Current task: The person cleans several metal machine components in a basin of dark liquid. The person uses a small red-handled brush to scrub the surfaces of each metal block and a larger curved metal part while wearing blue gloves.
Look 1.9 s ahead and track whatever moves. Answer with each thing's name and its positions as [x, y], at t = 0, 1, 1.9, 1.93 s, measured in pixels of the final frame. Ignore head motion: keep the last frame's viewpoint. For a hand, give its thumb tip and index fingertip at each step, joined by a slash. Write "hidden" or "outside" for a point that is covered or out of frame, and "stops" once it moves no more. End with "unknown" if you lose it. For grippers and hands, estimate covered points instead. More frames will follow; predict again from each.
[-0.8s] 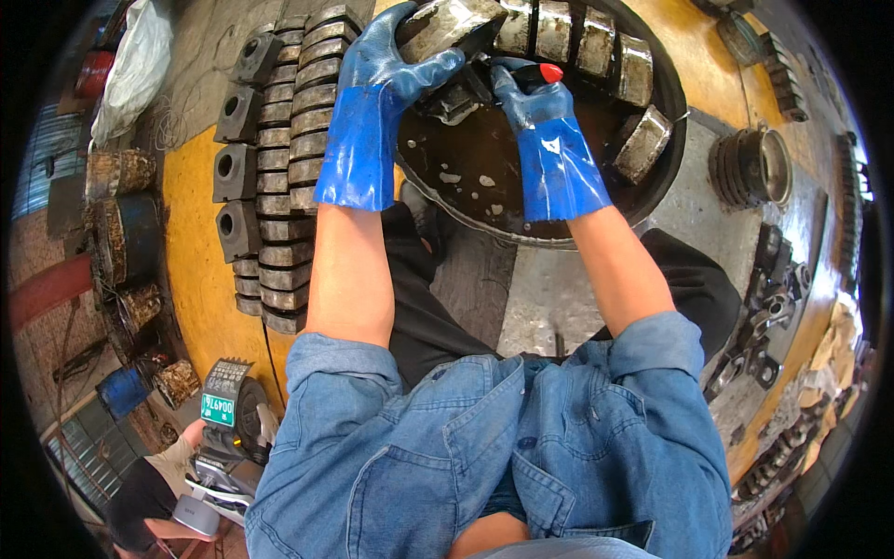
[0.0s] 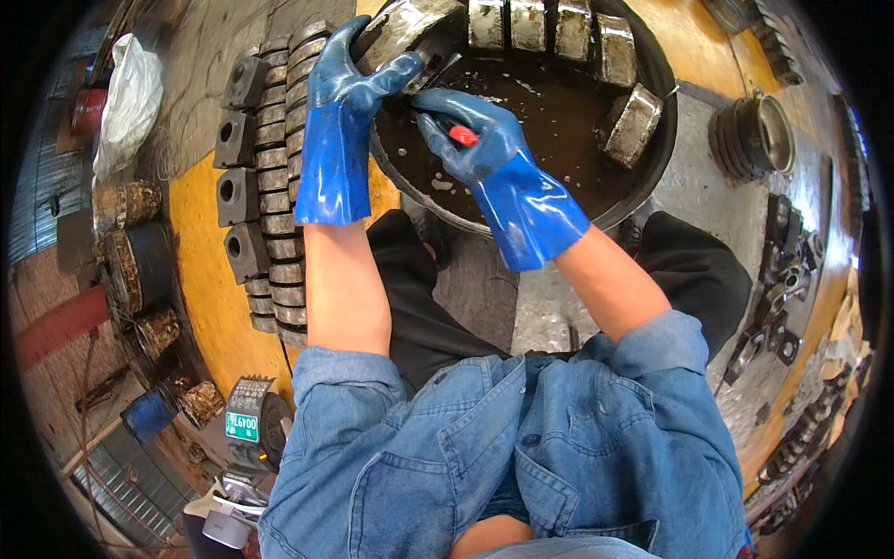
small red-handled brush: [447, 127] [585, 14] [560, 13] [560, 13]
right hand: [431, 120]/[425, 98] [588, 5]/[578, 8] [436, 19]/[418, 39] [431, 18]/[411, 37]

